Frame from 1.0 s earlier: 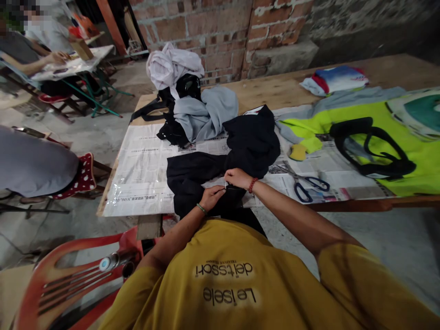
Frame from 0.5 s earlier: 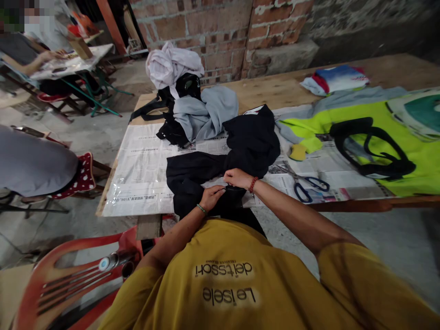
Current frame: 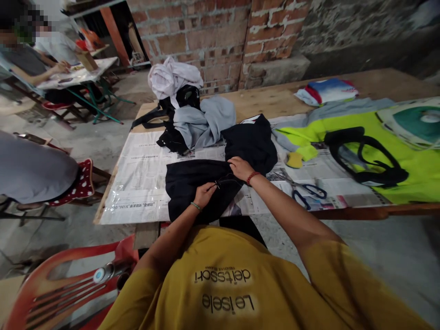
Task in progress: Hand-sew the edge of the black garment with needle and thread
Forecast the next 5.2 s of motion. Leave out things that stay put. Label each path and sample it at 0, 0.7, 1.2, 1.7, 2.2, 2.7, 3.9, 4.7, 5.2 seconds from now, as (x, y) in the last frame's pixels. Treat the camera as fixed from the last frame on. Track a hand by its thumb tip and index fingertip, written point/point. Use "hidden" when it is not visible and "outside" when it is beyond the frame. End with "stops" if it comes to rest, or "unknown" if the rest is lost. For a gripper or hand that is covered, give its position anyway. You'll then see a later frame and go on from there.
black garment: (221, 171) (225, 163) stops
sewing needle with thread: (228, 164) (236, 171) (220, 182) (219, 182) (220, 180) (219, 176) (271, 134) (352, 98) (275, 153)
right hand: (230, 164)/(226, 163) (238, 172)/(234, 171) (222, 184)/(219, 184) (221, 184)/(218, 183) (222, 177)/(222, 179) (220, 169)/(221, 169) (277, 133)/(269, 135) (367, 101)/(349, 98) unknown

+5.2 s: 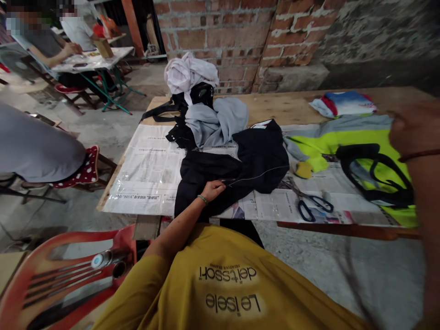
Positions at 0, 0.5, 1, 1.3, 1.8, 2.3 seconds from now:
sewing needle with thread: (288, 161) (229, 193) (226, 190) stops

